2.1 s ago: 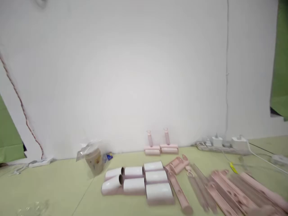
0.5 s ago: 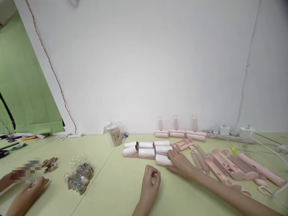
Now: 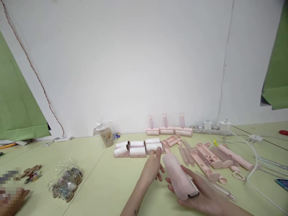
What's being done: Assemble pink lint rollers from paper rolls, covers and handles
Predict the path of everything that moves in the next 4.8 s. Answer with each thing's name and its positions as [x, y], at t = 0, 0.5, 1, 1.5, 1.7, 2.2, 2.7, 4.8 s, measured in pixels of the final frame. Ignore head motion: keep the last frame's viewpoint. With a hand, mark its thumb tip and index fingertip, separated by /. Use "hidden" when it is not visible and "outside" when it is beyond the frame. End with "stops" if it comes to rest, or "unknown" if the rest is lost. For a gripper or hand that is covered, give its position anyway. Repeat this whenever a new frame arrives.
white paper roll: [181, 178] [187, 178] [190, 193] [187, 204] [187, 205] [167, 173] [170, 179] [159, 184]
translucent roller cover: [177, 174] [156, 161] [162, 172] stops
round pink end cap: hidden hidden hidden hidden hidden [183, 176] [177, 188] [163, 206]
left hand: [158, 149]/[162, 156] [148, 155]/[145, 149] [177, 189]/[173, 174] [172, 179]/[181, 176] [177, 188]/[183, 180] [155, 163]/[160, 167] [161, 168]/[168, 168] [150, 161]/[161, 168]
right hand: [178, 168]/[169, 177] [181, 167]/[175, 168] [184, 181]/[178, 181] [182, 201]/[173, 204] [183, 202]/[175, 210] [182, 174]/[181, 169] [179, 190]/[171, 184] [169, 155]/[165, 152]

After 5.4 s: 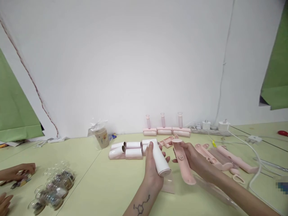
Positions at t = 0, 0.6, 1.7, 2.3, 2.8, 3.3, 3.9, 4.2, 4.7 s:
white paper roll: [159, 158] [173, 169] hidden [172, 208] [170, 182] [172, 193] [174, 204] [181, 208] [182, 208]
translucent roller cover: [168, 183] [168, 183] [168, 183] [168, 183] [168, 183] [161, 187] [175, 209] [181, 213] [182, 213]
pink roller housing: [174, 164] [184, 176] hidden [185, 205] [181, 181] [170, 194] [173, 193] [180, 196] [181, 195]
translucent tube handle: [218, 195] [218, 195] [218, 195] [218, 195] [218, 195] [218, 195] [218, 195] [204, 187] [177, 175]
left hand: [151, 142]/[156, 145] [164, 151]/[164, 148] unknown

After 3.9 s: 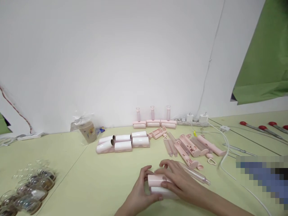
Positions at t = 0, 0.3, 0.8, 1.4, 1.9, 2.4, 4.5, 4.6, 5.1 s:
white paper roll: [162, 191] [168, 193] [168, 193] [169, 193] [169, 191] [169, 193] hidden hidden [123, 124]
translucent roller cover: [163, 196] [167, 198] [168, 198] [169, 198] [169, 196] hidden hidden hidden [122, 126]
pink roller housing: [161, 181] [167, 182] [168, 182] [166, 183] [168, 182] [171, 185] [167, 186] [161, 180] [123, 120]
translucent tube handle: [195, 174] [188, 173] [167, 165] [167, 170] [165, 169] [169, 172] [166, 175] [167, 174] [123, 113]
pink hanging loop cap: [211, 160] [211, 160] [211, 160] [211, 160] [211, 155] [198, 149] [167, 161] [167, 159] [124, 106]
left hand: [160, 199]/[152, 168] [161, 202]/[154, 170] [163, 199]/[154, 171] [163, 200]/[154, 170] [161, 171]/[148, 143] [180, 161]/[175, 171] [157, 161]/[170, 171] [149, 156]/[168, 166] [128, 159]/[129, 153]
right hand: [164, 177]/[157, 170] [181, 169]/[184, 166] [165, 163]/[164, 160] [161, 169]/[165, 170] [204, 158]/[206, 161] [199, 152]/[191, 143] [164, 168]/[156, 160] [165, 165]/[160, 160] [122, 106]/[122, 104]

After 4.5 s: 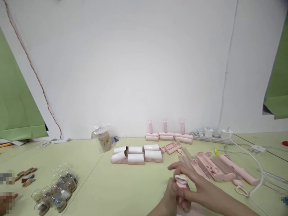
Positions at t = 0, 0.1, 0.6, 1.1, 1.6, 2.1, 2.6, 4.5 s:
pink roller housing: [184, 210] [175, 201] [136, 131] [139, 135] stops
translucent tube handle: [181, 197] [182, 196] [137, 125] [138, 128] stops
pink hanging loop cap: [181, 181] [182, 179] [138, 118] [137, 122] stops
white paper roll: [136, 158] [136, 158] [136, 158] [136, 158] [147, 166] [175, 183] [184, 179] [172, 191]
translucent roller cover: [136, 163] [136, 163] [136, 163] [136, 163] [148, 170] [172, 182] [156, 172] hidden
left hand: [170, 180]/[186, 192] [163, 173]/[184, 186] [141, 172]/[142, 166] unknown
right hand: [178, 188]/[170, 178] [179, 185]/[174, 178] [135, 119]/[136, 117] [132, 142]/[133, 139] [147, 169]/[146, 158] [174, 175]/[168, 178] [180, 172]/[173, 169] unknown

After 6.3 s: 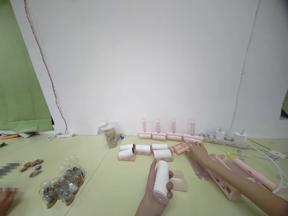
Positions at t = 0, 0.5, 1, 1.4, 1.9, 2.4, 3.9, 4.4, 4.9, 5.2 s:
white paper roll: [162, 180] [158, 175] [150, 171] [149, 173] [148, 172] [149, 171] hidden hidden [188, 210] [184, 181]
translucent roller cover: [178, 181] [178, 181] [172, 179] [178, 181] [178, 181] [178, 181] [178, 181] [178, 181] [178, 181] [181, 188]
pink roller housing: [182, 149] [182, 149] [182, 149] [182, 149] [182, 148] [185, 140] hidden hidden [201, 205] [194, 178]
round pink end cap: [161, 197] [160, 187] [152, 182] [150, 184] [148, 184] [151, 182] hidden hidden hidden hidden
left hand: [154, 158]/[168, 169] [150, 157]/[157, 162] [147, 157]/[152, 157] [148, 160]/[153, 159] [148, 161]/[153, 160] [146, 160]/[151, 161] unknown
right hand: [184, 148]/[185, 145] [195, 166]/[197, 169] [183, 189]/[172, 163] [195, 176]/[189, 166] [183, 147]/[182, 145] [185, 132]/[184, 136] unknown

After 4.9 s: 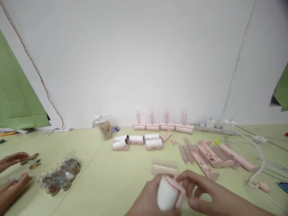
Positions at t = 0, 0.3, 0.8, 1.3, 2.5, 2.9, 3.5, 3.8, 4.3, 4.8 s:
white paper roll: [167, 194] [168, 169] [170, 178] [173, 185] [176, 188] [176, 189] [176, 189] [180, 196] [181, 201] [176, 200]
translucent roller cover: [165, 167] [167, 174] [172, 185] [174, 191] [177, 194] [177, 194] [177, 194] [182, 199] [184, 204] [176, 205]
pink roller housing: [179, 189] [176, 166] [169, 168] [173, 177] [176, 180] [176, 180] [176, 180] [175, 188] [176, 193] [177, 189]
translucent tube handle: [183, 154] [183, 154] [183, 154] hidden [176, 164] [177, 167] [177, 167] [178, 172] [178, 174] [173, 173]
left hand: [182, 203]/[172, 177] [166, 177]/[155, 151] [164, 187]/[154, 160] [164, 191]/[159, 165] [167, 194]/[162, 168] [167, 193]/[161, 168] [168, 194]/[162, 173] [180, 215]/[163, 188] outside/[169, 194] [179, 197]/[158, 150]
right hand: [185, 206]/[173, 185] [176, 172]/[169, 159] [176, 172]/[165, 165] [179, 163]/[171, 160] [183, 170]/[174, 158] [184, 172]/[176, 168] [181, 170]/[180, 168] [181, 172]/[180, 170] [183, 175]/[177, 164] [170, 141]/[169, 138]

